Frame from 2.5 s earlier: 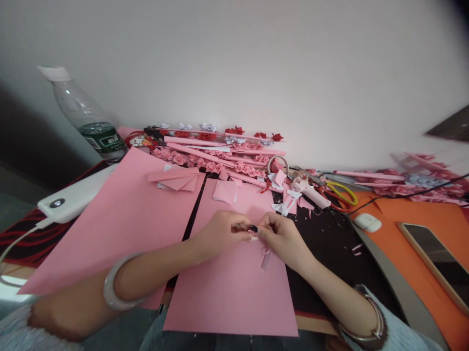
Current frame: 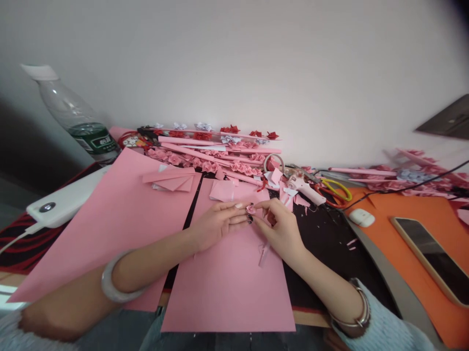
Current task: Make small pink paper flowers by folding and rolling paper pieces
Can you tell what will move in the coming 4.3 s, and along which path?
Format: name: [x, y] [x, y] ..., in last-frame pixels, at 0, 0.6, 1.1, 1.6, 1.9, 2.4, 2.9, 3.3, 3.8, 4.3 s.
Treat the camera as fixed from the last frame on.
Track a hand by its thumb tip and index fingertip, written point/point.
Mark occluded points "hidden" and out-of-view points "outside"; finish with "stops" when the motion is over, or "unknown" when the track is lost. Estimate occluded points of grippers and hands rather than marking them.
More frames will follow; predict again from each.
small pink paper flower: [251, 209] [250, 206] [257, 195] [253, 196] stops
left hand: [245, 208]/[251, 205] [243, 209]/[248, 204] [237, 201]/[241, 197] [240, 205]/[241, 200] [246, 208]/[243, 202] [249, 216]/[244, 210] [225, 191]/[229, 186] [230, 206]/[232, 187] [224, 195]/[229, 196] [227, 200]/[232, 196]
right hand: [257, 215]/[254, 209] [256, 211]/[252, 206] [259, 198]/[256, 194] [260, 197]/[257, 196] [259, 200]/[256, 203] [254, 213]/[254, 223] [270, 201]/[271, 208] [269, 200]/[267, 213] stops

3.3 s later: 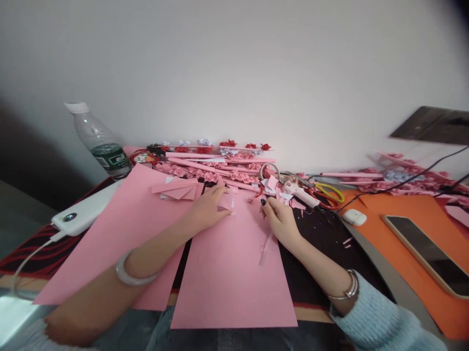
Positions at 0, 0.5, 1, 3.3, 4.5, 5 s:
small pink paper square: [226, 200] [226, 200] [226, 200] [226, 200] [226, 200] [230, 190]
left hand: [230, 210]/[231, 193] [225, 200]/[229, 201] [228, 205]/[232, 202] [222, 198]/[228, 198] [219, 197]/[227, 198] [233, 206]/[244, 205]

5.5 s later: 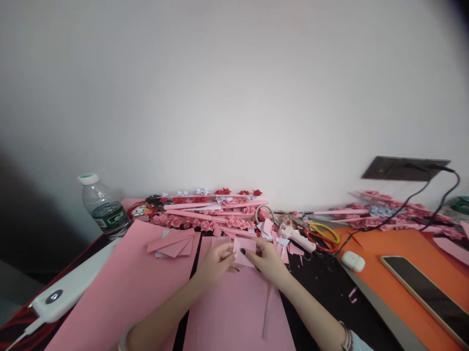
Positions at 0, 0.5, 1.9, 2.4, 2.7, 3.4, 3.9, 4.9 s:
small pink paper square: [245, 251] [243, 256] [237, 252] [233, 251] [233, 252] [233, 252] [243, 263] [239, 255]
left hand: [239, 253]/[242, 246] [240, 258]/[244, 258] [234, 263]/[241, 256] [234, 258]/[241, 253] [235, 259]/[242, 254] [236, 264]/[244, 255] [239, 269]/[242, 253] [240, 267]/[240, 263]
right hand: [246, 250]/[246, 253] [248, 250]/[254, 254] [251, 263]/[235, 252] [250, 268]/[230, 255] [250, 269]/[230, 257] [249, 270]/[230, 257] [248, 262]/[252, 271] [247, 262]/[256, 276]

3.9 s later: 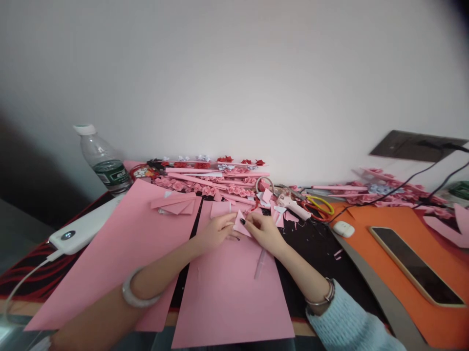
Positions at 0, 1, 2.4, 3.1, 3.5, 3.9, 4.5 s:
small pink paper square: [241, 224] [238, 217] [236, 216] [237, 216] [238, 221] [240, 220] [239, 226]
left hand: [238, 225]/[242, 214] [239, 224]/[240, 221] [237, 221]/[239, 219] [238, 217]/[239, 216] [239, 224]/[237, 223] [234, 219]/[239, 215] [236, 221]/[238, 216]
right hand: [247, 221]/[250, 228] [246, 221]/[254, 232] [243, 225]/[242, 208] [249, 220]/[242, 215] [247, 220]/[242, 212] [249, 220]/[242, 212] [243, 223]/[241, 218]

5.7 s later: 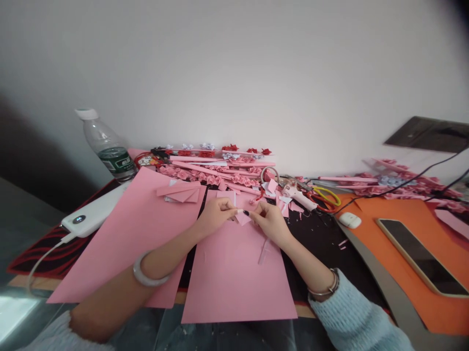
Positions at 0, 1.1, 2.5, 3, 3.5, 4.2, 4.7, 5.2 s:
left hand: [241, 211]/[235, 214] [241, 210]/[241, 216] [236, 205]/[242, 207] stops
right hand: [249, 211]/[257, 219] [249, 211]/[251, 215] [257, 209]/[247, 206] stops

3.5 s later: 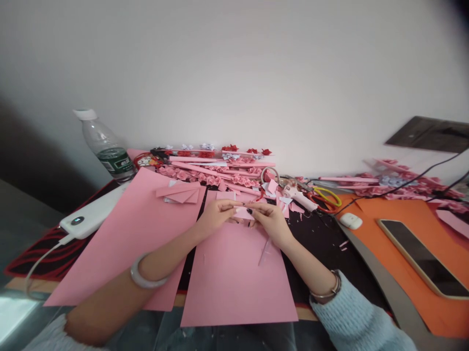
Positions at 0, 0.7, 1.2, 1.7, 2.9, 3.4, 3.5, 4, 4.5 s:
small pink paper square: [243, 213] [244, 212] [243, 212] [244, 213] [245, 212] [244, 213] [243, 214] [243, 218] [244, 222]
left hand: [239, 210]/[244, 204] [240, 210]/[244, 205] [240, 210]/[243, 205] [240, 212]/[244, 206] [239, 210]/[243, 205] [240, 212]/[241, 209] [242, 214]/[241, 212] [241, 219]/[241, 223] [242, 223]/[240, 225]
right hand: [249, 211]/[244, 205] [251, 211]/[245, 205] [251, 211]/[244, 206] [252, 211]/[245, 206] [252, 209]/[247, 202] [252, 211]/[247, 205] [251, 212]/[246, 206] [248, 217]/[245, 218] [247, 218]/[257, 225]

